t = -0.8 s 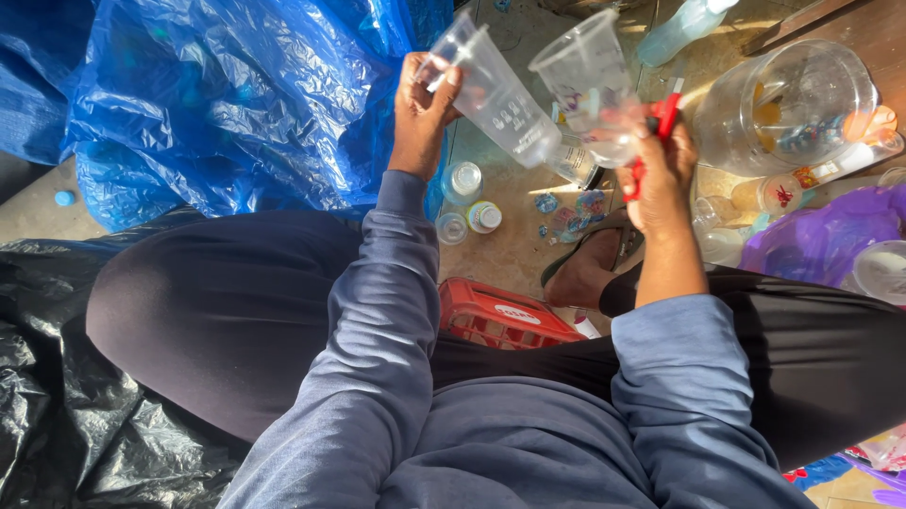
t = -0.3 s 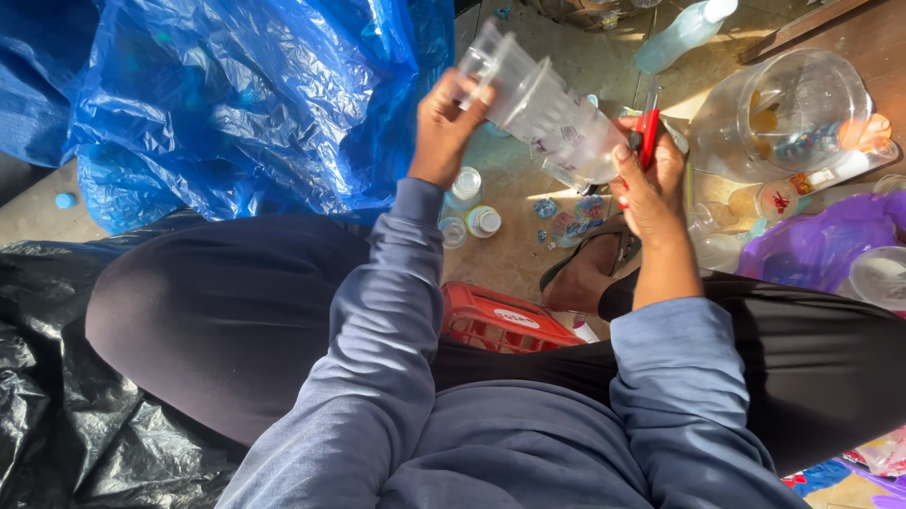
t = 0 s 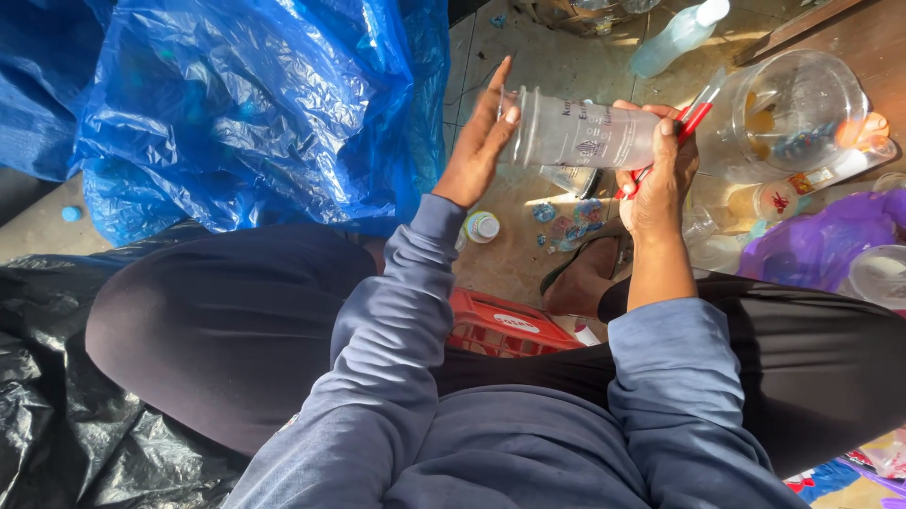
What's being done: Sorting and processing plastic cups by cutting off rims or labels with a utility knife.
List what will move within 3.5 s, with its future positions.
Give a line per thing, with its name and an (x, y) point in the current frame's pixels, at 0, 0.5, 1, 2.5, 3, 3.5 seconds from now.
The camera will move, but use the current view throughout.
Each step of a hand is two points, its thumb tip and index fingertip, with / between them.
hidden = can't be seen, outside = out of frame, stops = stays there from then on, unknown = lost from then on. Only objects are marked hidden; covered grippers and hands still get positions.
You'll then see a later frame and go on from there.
tall clear plastic cup with white print: (555, 130) (566, 144) (534, 137) (513, 126) (466, 111) (465, 102)
clear plastic cup with dark print: (589, 134) (577, 147) (562, 144) (531, 126) (469, 108) (468, 100)
red utility knife: (687, 124) (654, 138) (636, 128) (578, 119) (482, 94) (601, 58)
left hand: (515, 116)/(523, 107) (511, 104)/(546, 74) (520, 145)/(508, 82) (483, 113)/(471, 108) (440, 136)/(453, 103) (475, 124)/(466, 80)
right hand: (668, 126)/(656, 112) (638, 141)/(620, 135) (625, 130)/(599, 127) (532, 134)/(569, 107) (463, 114)/(478, 71) (570, 74)/(593, 36)

